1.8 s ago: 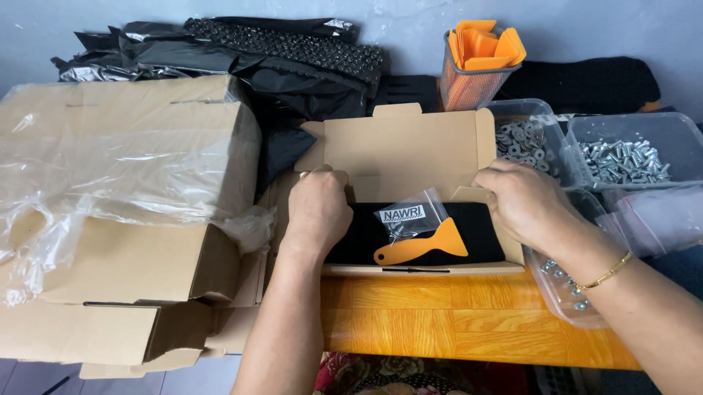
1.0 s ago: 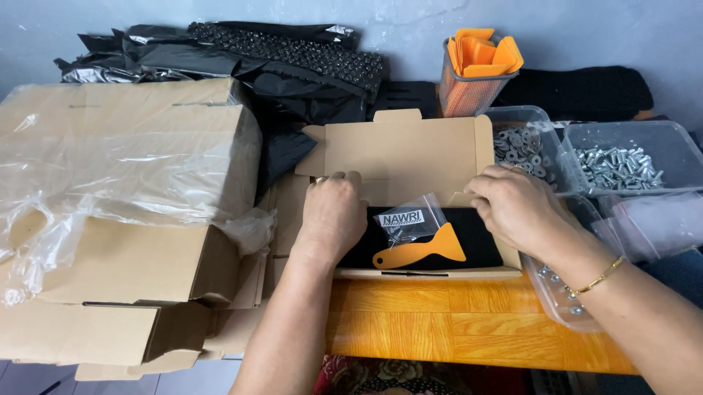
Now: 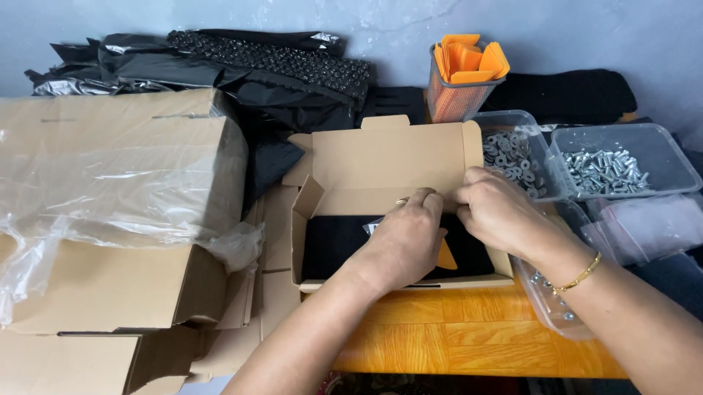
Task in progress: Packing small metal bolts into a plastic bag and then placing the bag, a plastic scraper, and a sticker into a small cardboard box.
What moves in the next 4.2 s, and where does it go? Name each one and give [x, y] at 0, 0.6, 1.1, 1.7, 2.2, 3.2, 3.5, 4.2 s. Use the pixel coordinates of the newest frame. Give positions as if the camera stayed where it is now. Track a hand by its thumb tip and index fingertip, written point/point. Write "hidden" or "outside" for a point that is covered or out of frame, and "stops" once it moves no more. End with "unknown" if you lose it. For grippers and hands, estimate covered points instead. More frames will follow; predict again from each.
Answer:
left hand: [440, 235]/[439, 209] [447, 247]/[451, 215] [450, 236]/[447, 192] [449, 249]/[453, 209] [450, 250]/[452, 210] [457, 256]/[458, 203] [464, 258]/[459, 212] [471, 265]/[459, 212]
right hand: [457, 213]/[453, 211] [458, 198]/[448, 187] [466, 203]/[459, 197] [445, 160]/[428, 132] [458, 157]/[454, 150] [471, 164]/[483, 149] [482, 160]/[494, 141] [482, 181]/[499, 154]

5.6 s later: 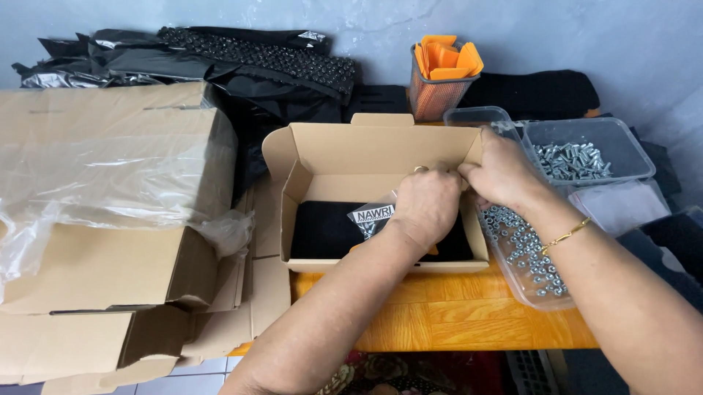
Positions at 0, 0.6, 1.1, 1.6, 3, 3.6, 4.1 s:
small brown cardboard box with hinged lid: [382, 196] [382, 194] [383, 199] [384, 200] [384, 196] [390, 206] [392, 209]
left hand: [447, 188]/[449, 190] [446, 190]/[450, 192] [439, 187]/[442, 185] [419, 201]/[421, 194] [429, 188]/[435, 186] [381, 175]/[368, 163] [296, 167]/[277, 132]
right hand: [461, 164]/[480, 141] [469, 161]/[473, 146] [471, 190]/[473, 160] [472, 194]/[478, 161] [481, 194]/[481, 175] [480, 198]/[488, 180] [468, 206]/[485, 155]

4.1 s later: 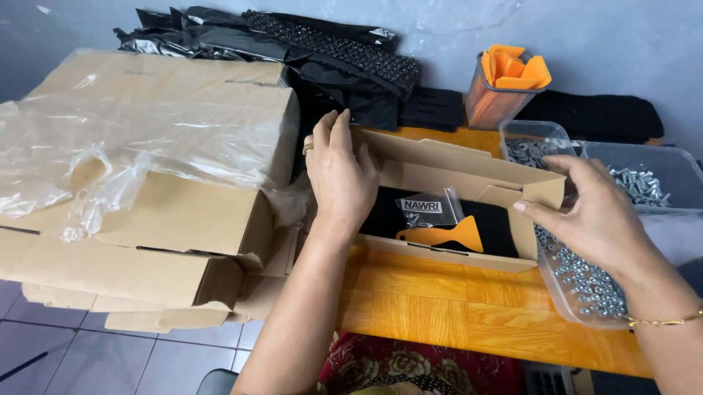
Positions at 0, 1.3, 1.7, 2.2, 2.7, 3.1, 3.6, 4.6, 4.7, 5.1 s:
left hand: [359, 149]/[347, 113] [345, 146]/[347, 136] [357, 144]/[353, 129] [354, 157]/[349, 146] [347, 157]/[349, 157] [356, 172]/[348, 163] [356, 180]/[347, 170] [357, 169]/[359, 153] [356, 167]/[363, 160] [365, 164]/[372, 159]
right hand: [522, 207]/[545, 160] [375, 179]/[375, 170] [380, 175]/[379, 180] [383, 196]/[381, 175] [374, 183]/[378, 183] [377, 185]/[383, 187] [388, 195]/[392, 189] [427, 227]/[428, 214] stops

